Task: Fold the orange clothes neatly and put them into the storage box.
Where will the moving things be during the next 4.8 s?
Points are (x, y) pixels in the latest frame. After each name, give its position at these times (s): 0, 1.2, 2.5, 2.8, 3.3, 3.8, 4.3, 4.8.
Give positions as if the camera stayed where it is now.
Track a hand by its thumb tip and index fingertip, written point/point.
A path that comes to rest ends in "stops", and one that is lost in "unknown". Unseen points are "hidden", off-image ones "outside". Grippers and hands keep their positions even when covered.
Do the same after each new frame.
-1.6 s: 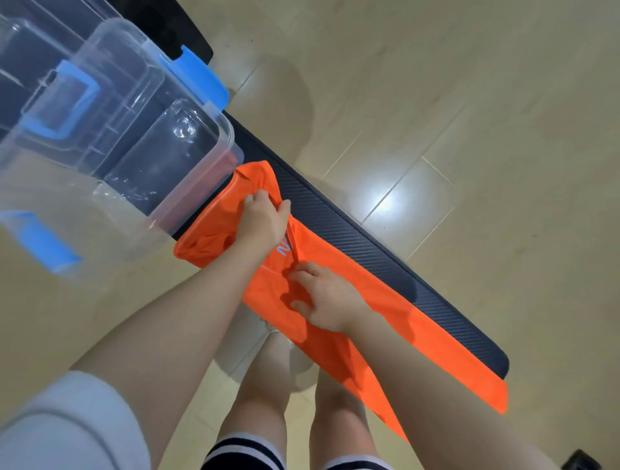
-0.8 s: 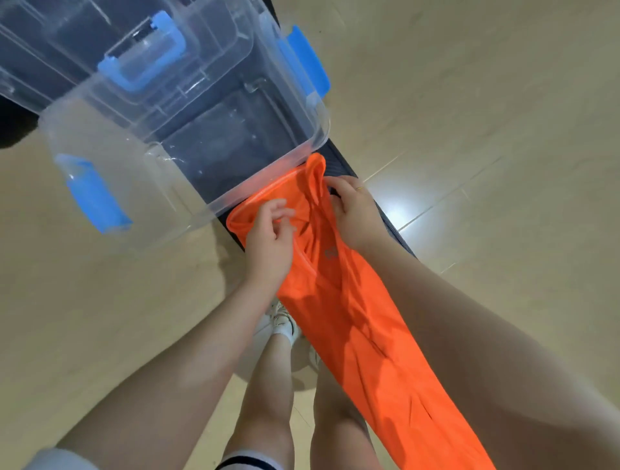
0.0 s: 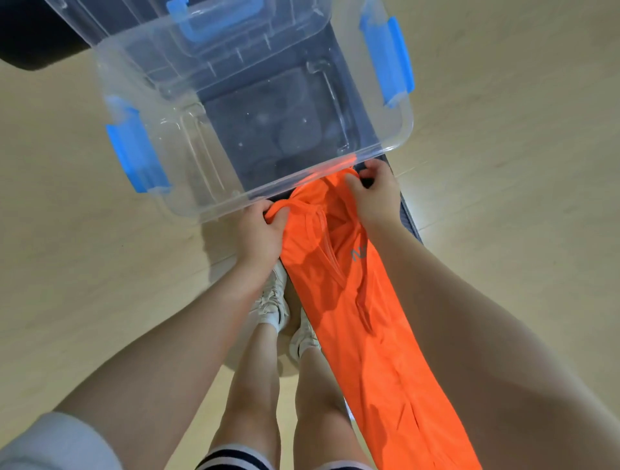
orange shirt: (373, 329) (386, 358) (379, 354) (372, 341) (373, 339) (401, 393) (376, 346) (370, 321)
left hand: (285, 206)/(286, 215) (286, 198)/(282, 201) (357, 374)/(354, 372) (362, 391)/(345, 398) (385, 453)/(380, 449) outside (300, 329)/(322, 347) (320, 307)/(328, 305)
right hand: (347, 176)/(359, 168) (393, 136)/(383, 126) (424, 344)/(429, 347) (432, 367)/(437, 350) (458, 423)/(465, 417) (483, 437)/(492, 453) (430, 288)/(434, 302) (408, 271)/(414, 281)

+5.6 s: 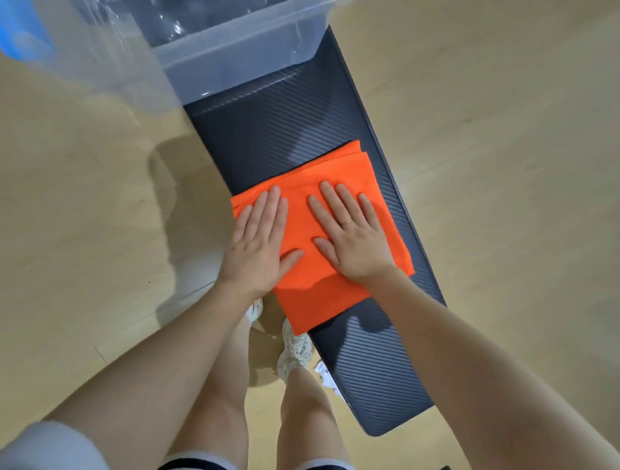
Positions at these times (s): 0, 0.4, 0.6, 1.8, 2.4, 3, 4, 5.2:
orange shirt: (315, 237) (338, 237) (351, 247) (376, 250) (370, 239) (387, 230) (404, 236) outside
left hand: (298, 251)/(277, 204) (273, 209)/(256, 168) (273, 205)/(256, 187) (315, 172)/(314, 185) (340, 152)/(307, 166) (348, 216)/(371, 198) (343, 171)/(348, 166) (120, 29)/(114, 33)
right hand: (314, 237)/(317, 198) (374, 242)/(394, 210) (385, 289)/(406, 264) (380, 310)/(375, 302) (383, 282)/(375, 308) (345, 236)/(382, 227) (399, 277)/(402, 274) outside

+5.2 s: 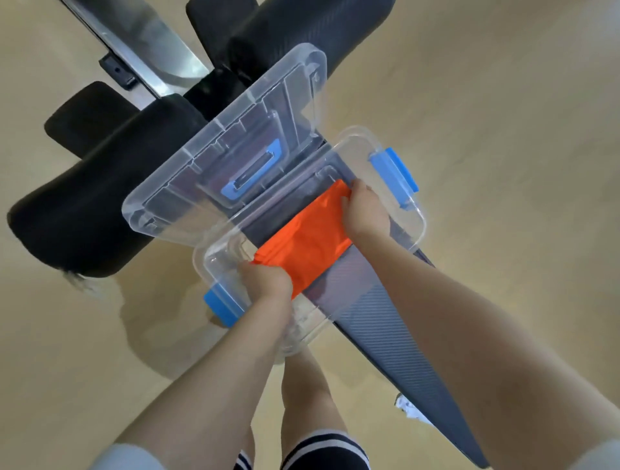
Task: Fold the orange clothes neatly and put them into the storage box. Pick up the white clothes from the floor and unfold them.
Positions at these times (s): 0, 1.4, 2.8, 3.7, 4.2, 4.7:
orange shirt: (305, 240) (305, 220) stops
white NASA tank top: (411, 409) (411, 409) (431, 398) outside outside outside
left hand: (262, 272)/(248, 265) (585, 469)/(585, 455) (441, 414)/(443, 411) outside outside outside
right hand: (349, 197)/(353, 189) outside (447, 419)/(445, 416) outside outside outside

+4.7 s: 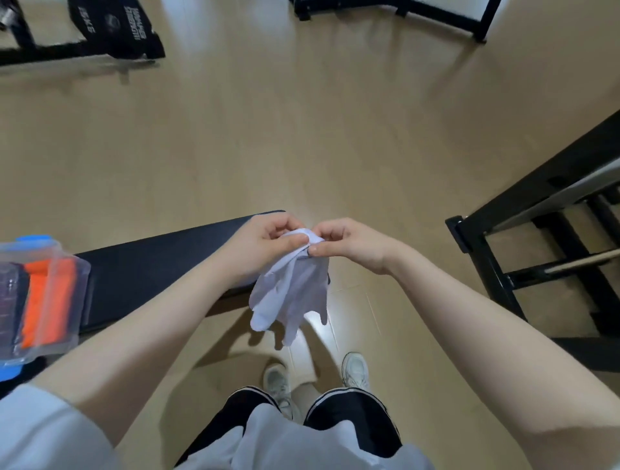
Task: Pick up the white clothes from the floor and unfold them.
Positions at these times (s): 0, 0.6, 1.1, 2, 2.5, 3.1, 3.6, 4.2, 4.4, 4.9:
white NASA tank top: (291, 286) (354, 269) (373, 264) (306, 273) (294, 283) (358, 251) (308, 199) (201, 256) (193, 258) (200, 265)
left hand: (309, 236)/(308, 242) (353, 223)/(368, 226) (372, 243)/(358, 247) (309, 210)/(312, 214) (264, 225)/(263, 223) (326, 188)/(343, 176) (239, 148)/(250, 153) (78, 228)/(90, 232) (70, 239)/(78, 234) (157, 274)/(166, 268)
right hand: (306, 251)/(305, 251) (384, 233)/(373, 252) (389, 208)/(397, 212) (317, 273)/(305, 270) (377, 281)/(367, 278) (450, 223)/(443, 224) (315, 233)/(315, 233) (103, 291)/(99, 293) (70, 299)/(68, 305) (216, 282)/(216, 287)

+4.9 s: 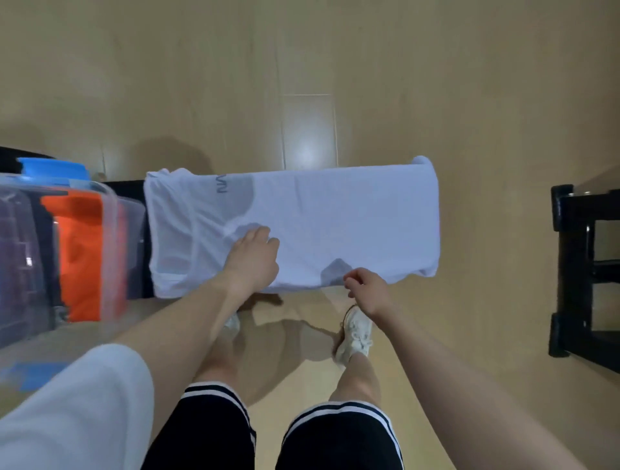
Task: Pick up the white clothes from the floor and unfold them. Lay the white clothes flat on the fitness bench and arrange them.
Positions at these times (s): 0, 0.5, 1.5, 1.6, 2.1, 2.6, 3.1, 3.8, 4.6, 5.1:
white NASA tank top: (295, 225) (295, 225) (311, 238) (308, 238) (314, 237) (308, 243) (295, 240) (324, 240) (328, 262) (310, 230)
left hand: (267, 256)/(271, 240) (357, 290)/(353, 292) (336, 301)/(343, 311) (325, 315)/(331, 309) (277, 292)/(262, 284) (260, 296)/(265, 289) (302, 309)/(300, 308) (369, 273)/(378, 268) (304, 320)/(296, 320) (288, 246)/(273, 248)
right hand: (349, 281)/(344, 285) (430, 287)/(426, 285) (446, 288)/(443, 284) (442, 303)/(435, 298) (362, 276)/(360, 281) (373, 278)/(373, 281) (412, 300)/(405, 303) (421, 282)/(419, 282) (446, 319)/(452, 317) (444, 231)/(447, 237)

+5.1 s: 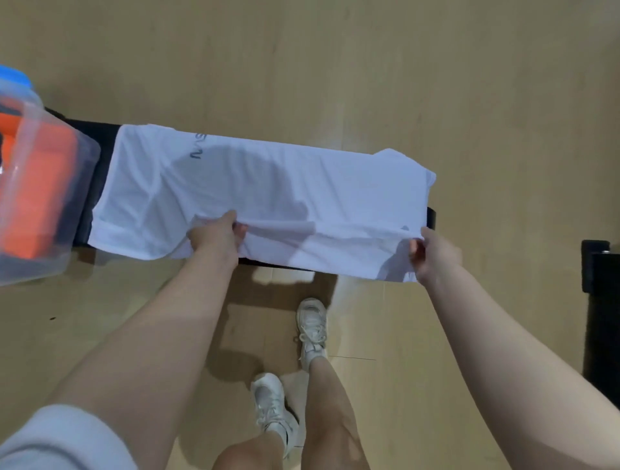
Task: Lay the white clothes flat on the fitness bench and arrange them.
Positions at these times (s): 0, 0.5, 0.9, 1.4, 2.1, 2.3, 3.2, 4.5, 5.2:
white NASA tank top: (266, 204) (271, 199) (257, 197) (245, 201) (270, 201) (285, 205) (287, 204) (260, 200) (255, 193)
left hand: (235, 213)/(222, 217) (198, 242)/(178, 225) (157, 247)/(160, 250) (201, 280)/(194, 278) (354, 279)/(366, 257) (383, 268)/(384, 239) (355, 244)/(356, 229) (152, 245)/(163, 248) (152, 201)/(144, 195)
right hand: (419, 231)/(420, 236) (275, 254)/(276, 254) (259, 255)/(260, 256) (255, 271)/(255, 270) (406, 275)/(415, 276) (408, 276)/(409, 273) (430, 251)/(425, 242) (247, 244)/(244, 233) (239, 198)/(245, 205)

